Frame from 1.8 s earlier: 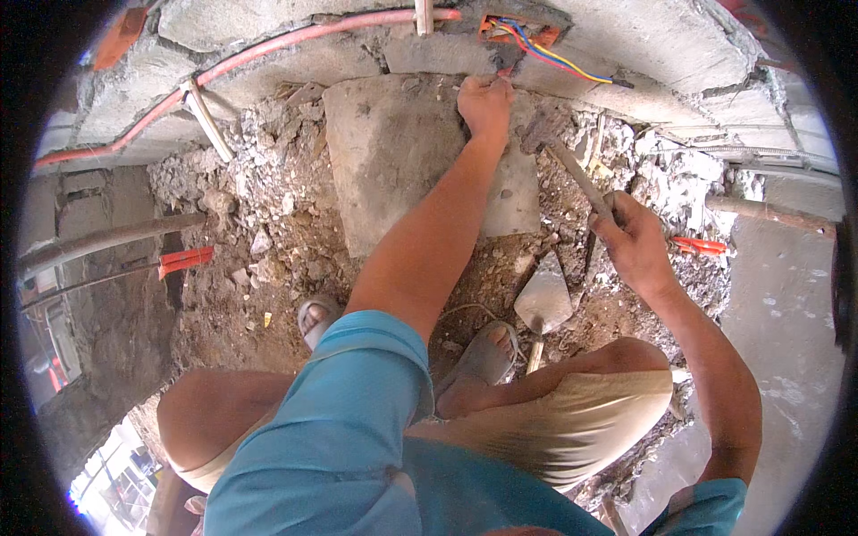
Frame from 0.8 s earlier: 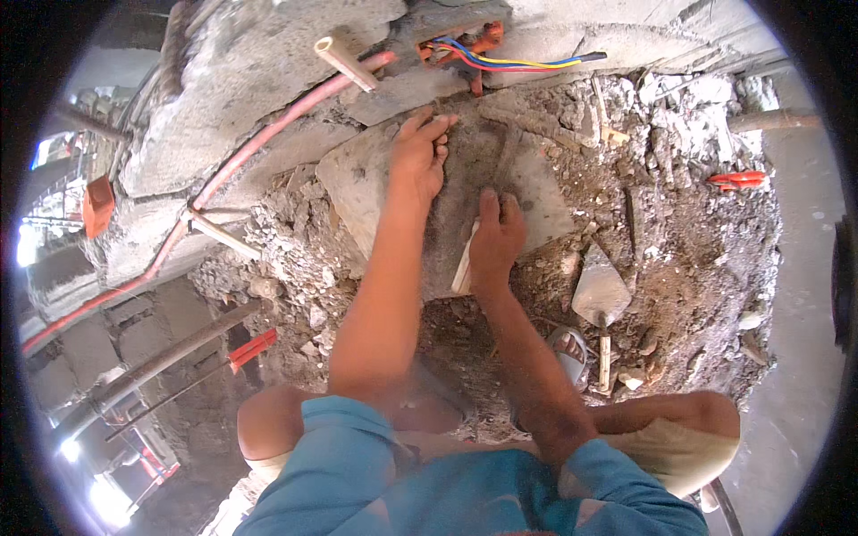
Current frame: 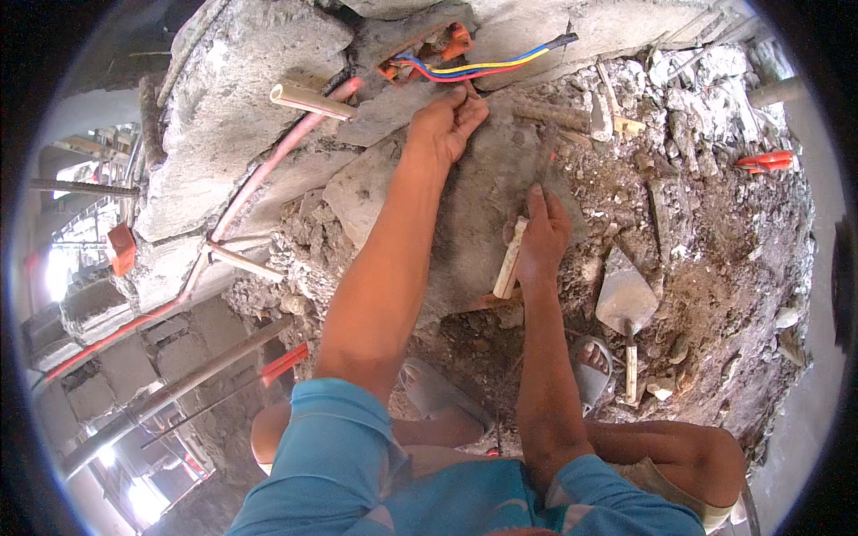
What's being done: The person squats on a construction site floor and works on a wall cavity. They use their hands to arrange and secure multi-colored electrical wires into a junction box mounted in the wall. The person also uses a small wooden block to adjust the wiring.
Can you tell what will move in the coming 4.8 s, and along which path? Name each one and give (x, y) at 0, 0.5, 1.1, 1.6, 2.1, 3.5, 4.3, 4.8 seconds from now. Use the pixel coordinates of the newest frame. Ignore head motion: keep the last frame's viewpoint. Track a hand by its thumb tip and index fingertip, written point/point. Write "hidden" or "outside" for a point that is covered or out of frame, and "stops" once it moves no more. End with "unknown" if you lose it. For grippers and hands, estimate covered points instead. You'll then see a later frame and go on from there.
hammer with pale handle: (535, 197) (519, 187) (499, 179) (490, 174) (481, 174) (479, 170) (484, 175) (474, 169)
right hand: (535, 189)/(524, 191) (524, 180)/(512, 184) (506, 166)/(491, 175) (498, 162)/(480, 176) (486, 162)/(469, 174) (494, 155)/(475, 165) (503, 155)/(480, 163) (489, 153)/(469, 165)

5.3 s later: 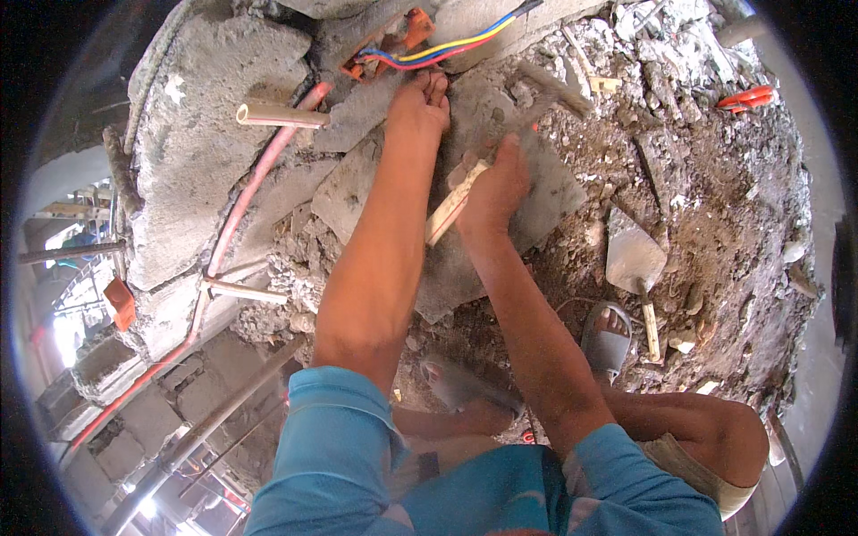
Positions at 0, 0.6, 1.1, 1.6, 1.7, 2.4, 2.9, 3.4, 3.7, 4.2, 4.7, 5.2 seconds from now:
hammer with pale handle: (500, 150) (454, 153) (479, 156) (496, 150) (487, 150) (531, 172) (578, 280) (541, 307) stops
left hand: (417, 77)/(423, 73) (412, 78)/(417, 76) (414, 74)/(419, 75) (416, 78)/(418, 72) (421, 83)/(415, 73) (421, 80)/(427, 73) (430, 181)/(427, 192) (401, 195)/(389, 202) (367, 214)/(360, 224) (342, 299)/(343, 297) (386, 289)/(377, 298) (393, 302)/(384, 301)
right hand: (501, 139)/(480, 147) (464, 136)/(447, 153) (484, 141)/(461, 155) (506, 132)/(484, 140) (496, 129)/(472, 139) (532, 151)/(523, 158) (580, 266)/(569, 274) (549, 290)/(557, 282) (495, 77)/(528, 64) (410, 68)/(419, 44) (402, 48)/(431, 36) (401, 64)/(436, 46)

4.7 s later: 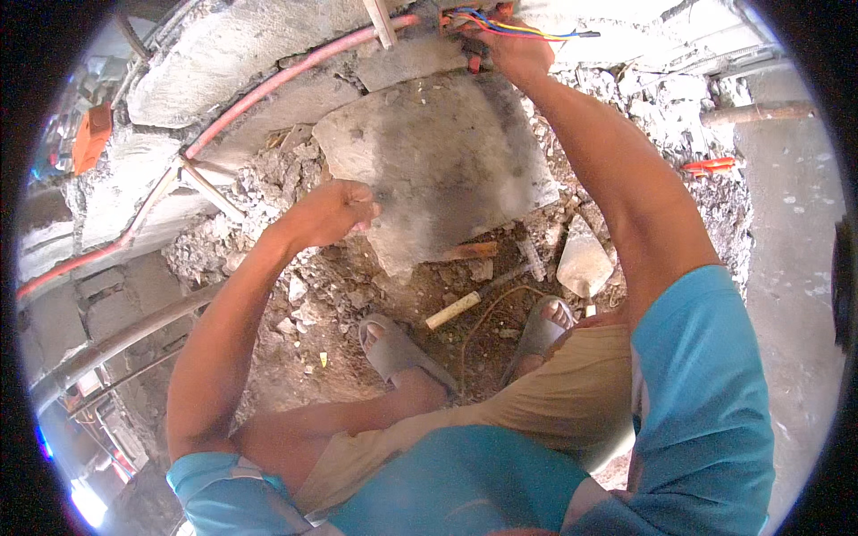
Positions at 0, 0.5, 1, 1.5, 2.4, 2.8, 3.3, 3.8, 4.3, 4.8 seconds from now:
left hand: (375, 212)/(359, 222) (370, 234)/(358, 235) (395, 197)/(379, 199) (450, 143)/(438, 155) outside outside (456, 41)/(459, 60) (432, 52)/(451, 49) (437, 66)/(449, 61) (454, 60)/(451, 62)
right hand: (471, 27)/(492, 31) (467, 37)/(492, 39) (477, 36)/(503, 37) (528, 69)/(541, 63) outside unknown

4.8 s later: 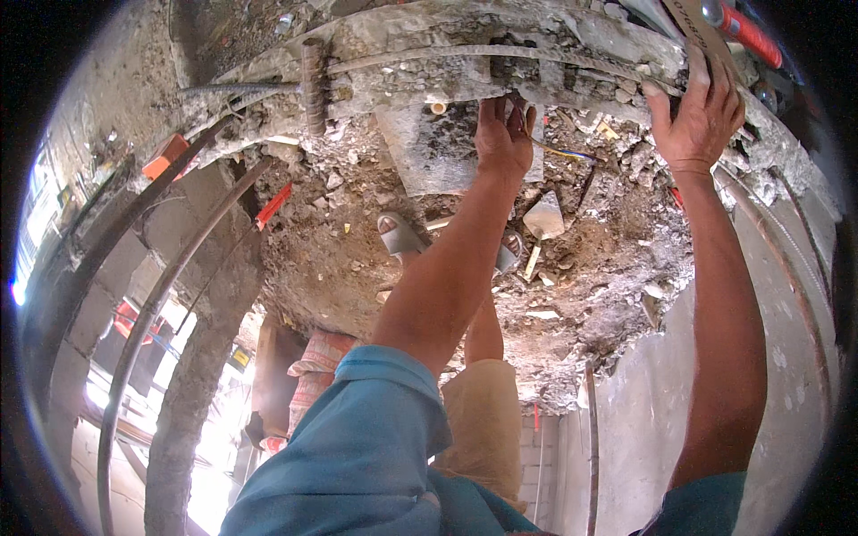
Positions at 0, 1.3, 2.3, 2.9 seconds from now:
right hand: (648, 83)/(693, 49) (659, 82)/(704, 53) (664, 91)/(703, 54) (652, 85)/(695, 53)

